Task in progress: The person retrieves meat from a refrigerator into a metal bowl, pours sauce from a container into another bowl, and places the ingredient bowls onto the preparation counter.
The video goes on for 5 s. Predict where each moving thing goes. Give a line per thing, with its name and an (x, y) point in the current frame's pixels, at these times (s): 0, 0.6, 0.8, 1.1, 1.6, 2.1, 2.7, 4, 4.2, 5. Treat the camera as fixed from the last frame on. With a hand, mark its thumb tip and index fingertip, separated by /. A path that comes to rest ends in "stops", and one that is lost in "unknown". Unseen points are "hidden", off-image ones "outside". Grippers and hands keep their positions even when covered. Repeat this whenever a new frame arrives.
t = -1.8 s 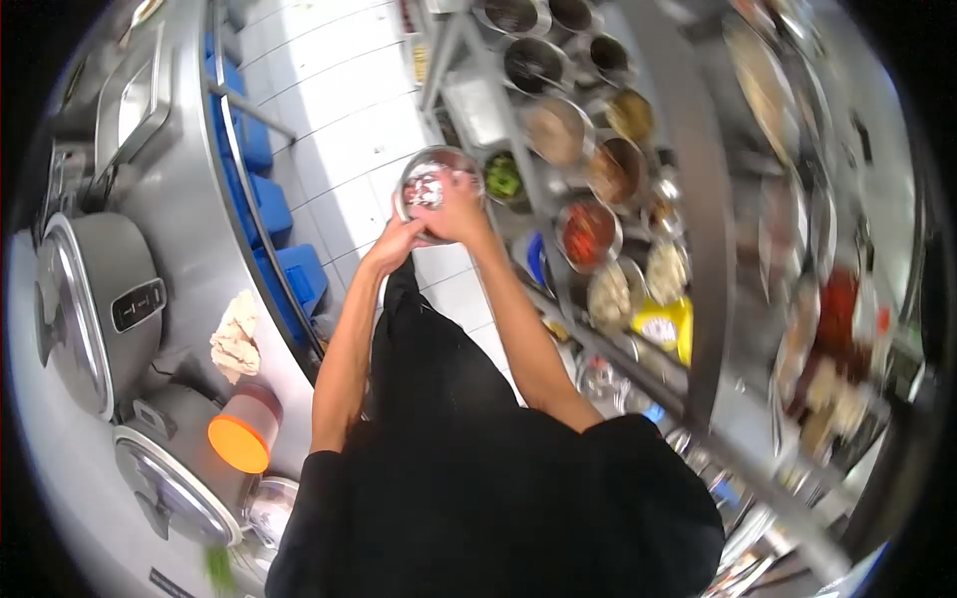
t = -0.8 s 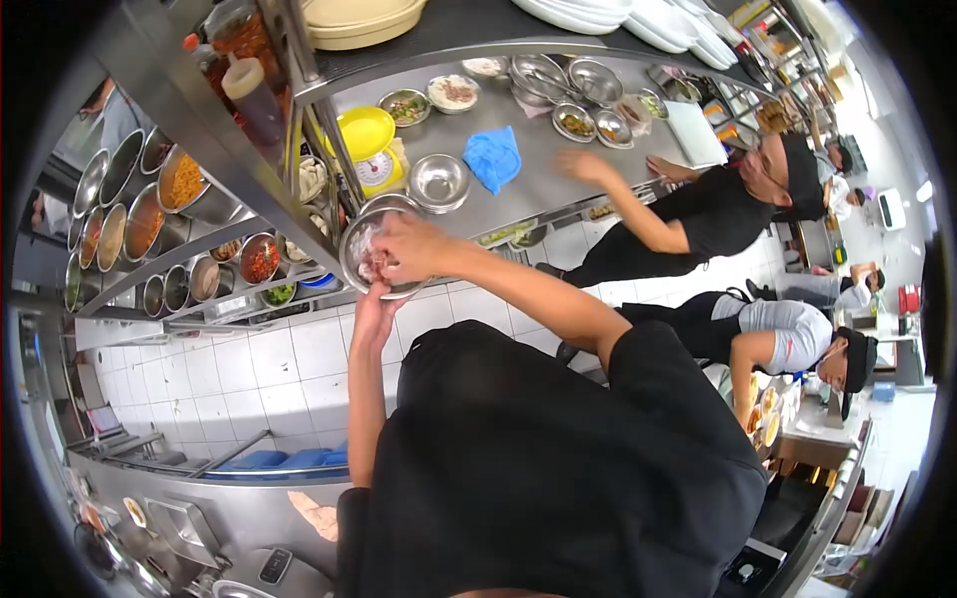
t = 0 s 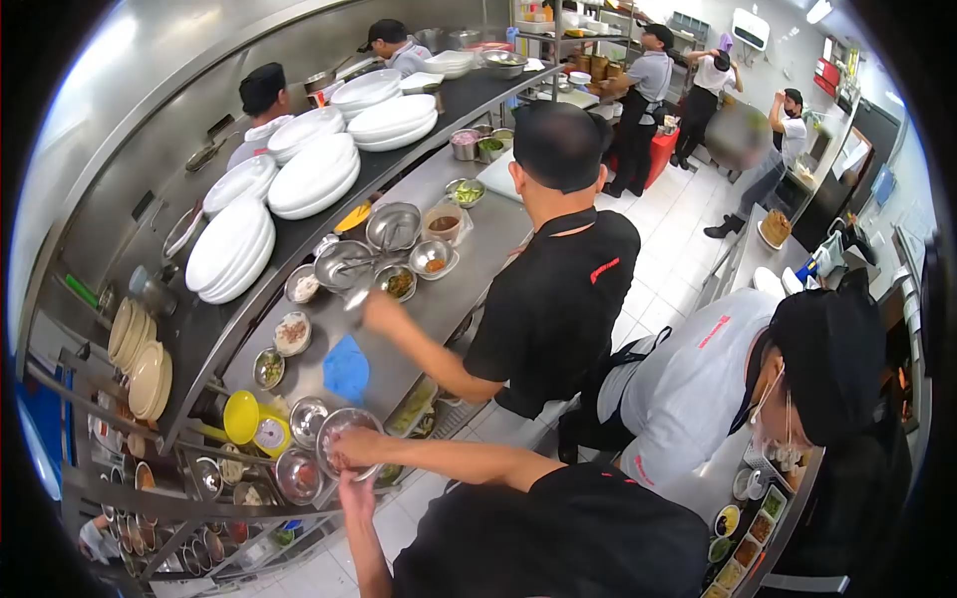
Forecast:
metal bowl of raw meat: (348, 443) (351, 387) (367, 365) (371, 344) (354, 336) (355, 332) (340, 322) stops
left hand: (355, 472)/(352, 455) (356, 413)/(356, 403) (369, 388)/(371, 378) (368, 365)/(372, 360) (370, 362)/(377, 364) (357, 333)/(364, 333) (336, 348)/(347, 347) (362, 484)/(363, 482) (369, 509)/(368, 504) (465, 574)/(465, 569)
right hand: (343, 461)/(339, 449) (350, 383)/(354, 378) (372, 353)/(375, 349) (395, 333)/(399, 331) (425, 326)/(425, 326) (432, 327)/(432, 328) (439, 341)/(439, 342) (334, 420)/(336, 418) (325, 434)/(324, 430) (295, 415)/(286, 411)

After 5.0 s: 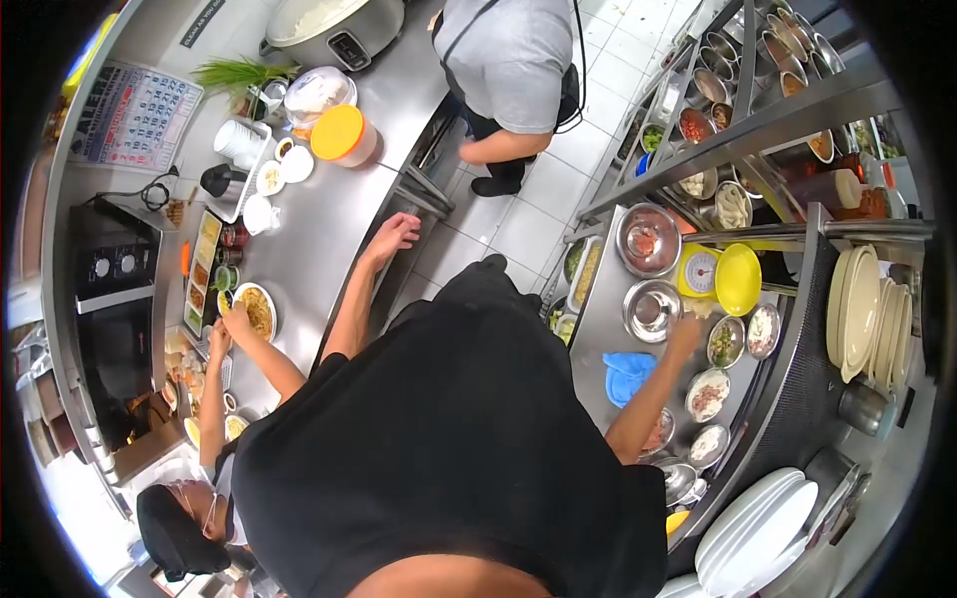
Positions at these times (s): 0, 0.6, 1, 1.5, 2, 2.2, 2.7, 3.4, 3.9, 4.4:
translucent plastic sauce container: (359, 144) (359, 144) (351, 135) (343, 137) (326, 166) (320, 173) (303, 175) (297, 172) (299, 181) (310, 178)
orange round lid: (338, 133) (338, 133) (335, 127) (336, 132) (317, 159) (313, 165) (308, 167) (302, 166) (304, 170) (309, 158)
small steel bowl for sauce: (652, 311) (652, 311) (654, 314) (617, 241) (409, 161) (380, 138) (328, 124) stops
left hand: (414, 221)/(419, 224) (351, 176)/(339, 177) (335, 140)/(321, 135) (357, 147)/(328, 117) (339, 176)/(294, 153) (336, 194)/(282, 185) (329, 172)/(290, 172) (317, 176)/(285, 168) (325, 178)/(286, 173) (326, 191)/(289, 179)
right hand: (677, 315)/(689, 315) (675, 329)/(683, 329) (672, 339)/(678, 340) (645, 262)/(650, 260) (431, 158)/(440, 157) (400, 135)/(414, 134) (311, 191)/(293, 152) (315, 177)/(286, 152) (313, 188)/(283, 163) (325, 152)/(288, 182)

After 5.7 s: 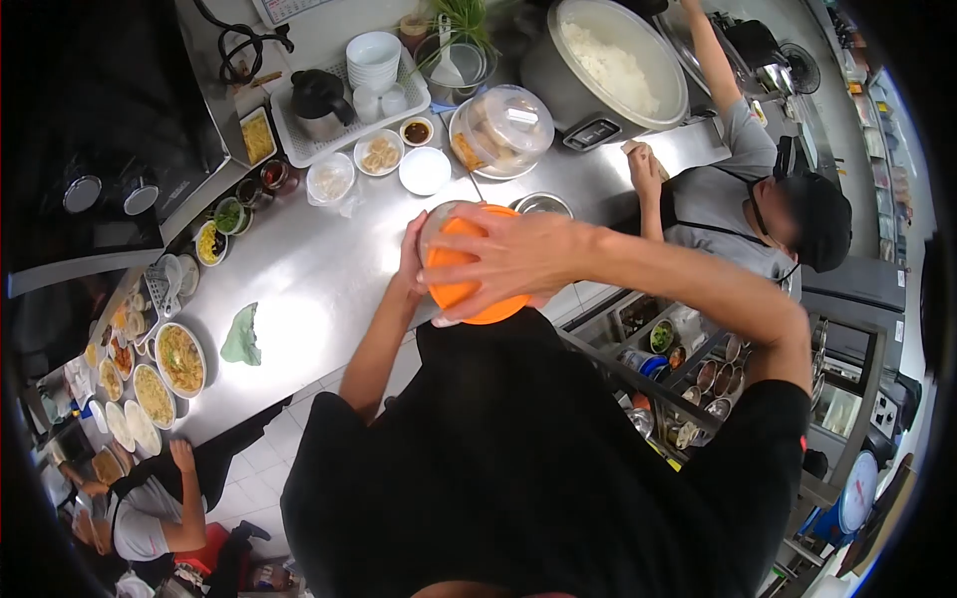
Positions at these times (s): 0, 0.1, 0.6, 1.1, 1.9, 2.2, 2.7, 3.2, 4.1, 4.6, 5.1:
translucent plastic sauce container: (446, 239) (441, 240) (439, 230) (435, 240) (446, 226) (435, 243) (431, 260) (390, 259) (467, 228) (462, 230) (459, 228)
orange round lid: (480, 266) (484, 266) (489, 220) (476, 244) (472, 210) (462, 237) (492, 286) (518, 242) (488, 257) (473, 265) (473, 265)
small steel bowl for sauce: (541, 208) (541, 208) (541, 208) (541, 208) (541, 208) (541, 208) (541, 208) (541, 208) (531, 239) (525, 239) (519, 240)
left hand: (424, 214)/(466, 207) (418, 212)/(466, 208) (416, 219)/(456, 205) (416, 220)/(456, 211) (412, 220)/(456, 208) (412, 217)/(454, 211) (445, 217)/(465, 207) (374, 241)/(419, 232) (417, 220)/(452, 215) (418, 219)/(440, 215) (418, 215)/(437, 212)
right hand: (523, 297)/(442, 314) (529, 298)/(450, 314) (446, 257)/(444, 189) (504, 286)/(430, 251) (470, 264)/(476, 171) (492, 271)/(429, 221) (541, 279)/(442, 300) (547, 235)/(503, 226) (554, 260)/(553, 244) (549, 260)/(549, 241) (543, 261)/(544, 244)

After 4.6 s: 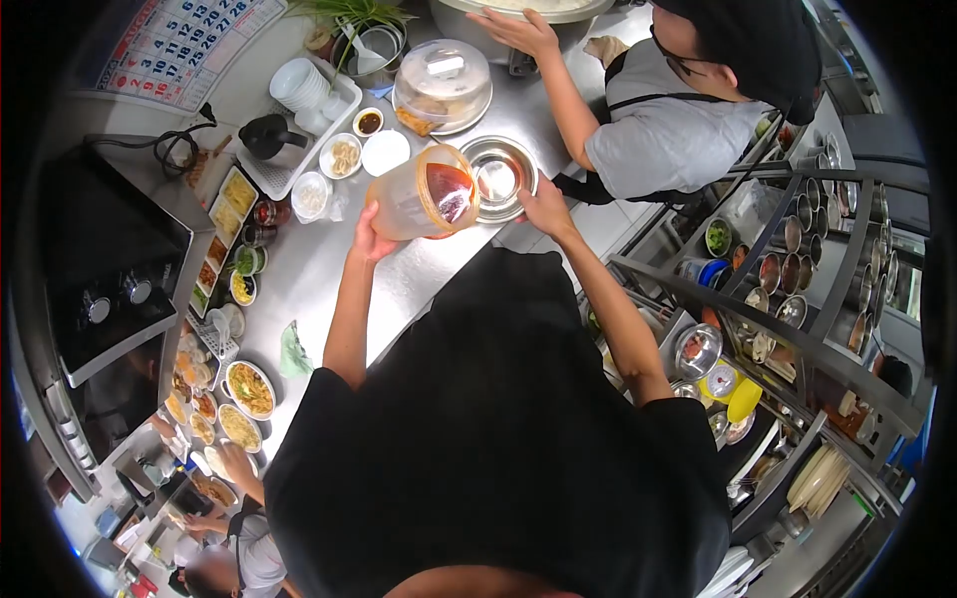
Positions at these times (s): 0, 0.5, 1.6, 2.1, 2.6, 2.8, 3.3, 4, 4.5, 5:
translucent plastic sauce container: (423, 194) (419, 194) (424, 191) (401, 190) (359, 254) (353, 273) (355, 267) (557, 256) (670, 291) (711, 251)
orange round lid: (441, 233) (441, 233) (441, 233) (441, 233) (441, 233) (418, 215) (376, 249) (645, 300) (727, 324) (771, 277)
small steel bowl for sauce: (495, 178) (491, 181) (497, 185) (512, 175) (516, 164) stops
left hand: (373, 202)/(401, 188) (371, 199)/(397, 188) (374, 197)/(402, 183) (364, 210)/(402, 189) (340, 273)/(368, 241) (335, 295)/(361, 258) (328, 296)/(354, 258) (542, 233)/(578, 233) (648, 285)/(663, 266) (699, 222)/(706, 243)
right hand: (523, 191)/(519, 171) (517, 194)/(517, 176) (520, 199)/(516, 181) (533, 193)/(531, 178) (489, 241)/(492, 225) (458, 252)/(447, 237) (435, 220)/(431, 206) (596, 302)/(616, 243) (683, 310)/(719, 299) (714, 287)/(754, 261)

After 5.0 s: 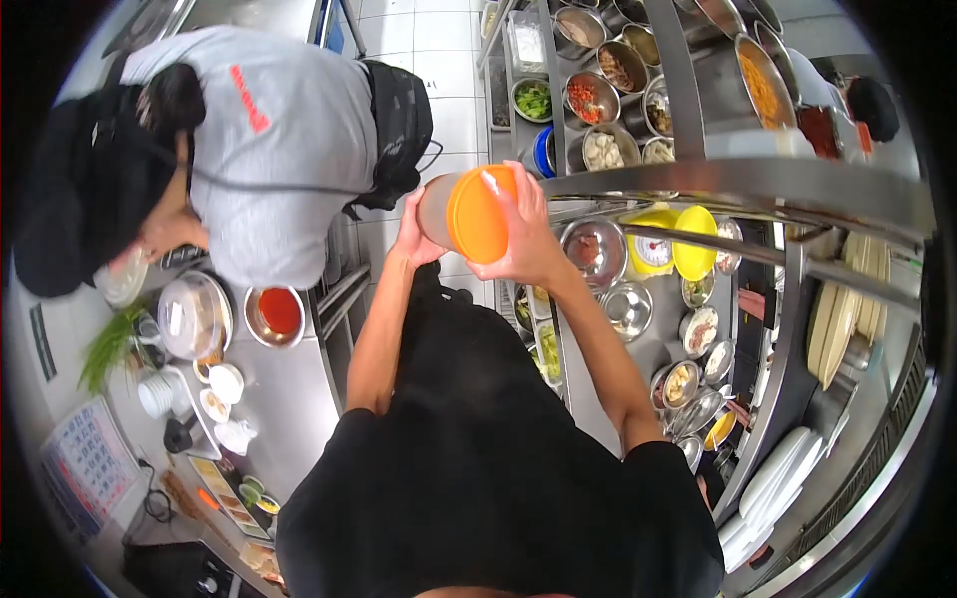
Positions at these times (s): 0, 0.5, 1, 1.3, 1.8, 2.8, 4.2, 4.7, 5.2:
translucent plastic sauce container: (447, 211) (468, 139) (463, 148) (469, 167) (457, 176) (497, 160) (505, 175) stops
orange round lid: (486, 214) (497, 119) (491, 122) (495, 159) (480, 159) (501, 146) (508, 172) stops
small steel bowl for sauce: (275, 312) hidden hidden hidden hidden hidden (262, 339) (275, 359) (392, 394)
left hand: (416, 188)/(459, 182) (437, 138)/(463, 130) (443, 156)/(467, 155) (448, 166)/(464, 165) (435, 182)/(454, 179) (478, 151)/(481, 153) (268, 357)/(268, 350) (271, 380)/(261, 372) (365, 406)/(357, 387)
right hand: (476, 256)/(491, 174) (488, 140)/(521, 106) (481, 164)/(510, 121) (477, 169)/(515, 162) (482, 167)/(503, 163) (511, 160)/(513, 163) (459, 358)/(454, 353) (430, 406)/(423, 399) (492, 434)/(485, 424)

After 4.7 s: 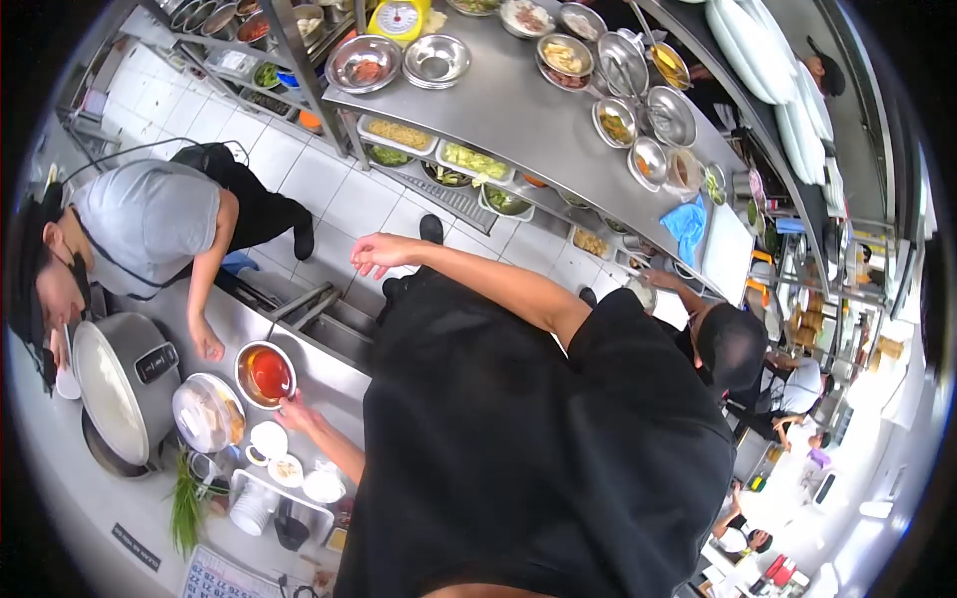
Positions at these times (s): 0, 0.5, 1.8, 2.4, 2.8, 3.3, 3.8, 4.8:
small steel bowl for sauce: (265, 374) (324, 281) (505, 92) (502, 92) (502, 92) (502, 92) (502, 92) hidden
blue cleaning cloth: (685, 227) (685, 227) (626, 187) (592, 169) (592, 169) (592, 169) hidden hidden
left hand: (280, 396)/(274, 400) (318, 316)/(304, 311) (485, 112)/(474, 106) (454, 141)/(455, 141) (439, 235)/(434, 238) (451, 254)/(446, 255) (446, 264)/(442, 265) (430, 279)/(432, 279)
right hand: (356, 258)/(353, 263) (423, 219)/(416, 222) (601, 195)/(608, 186) (502, 268)/(503, 269) (527, 347)/(525, 347) (536, 352)/(532, 348) (548, 352)/(545, 347) (533, 343)/(526, 341)

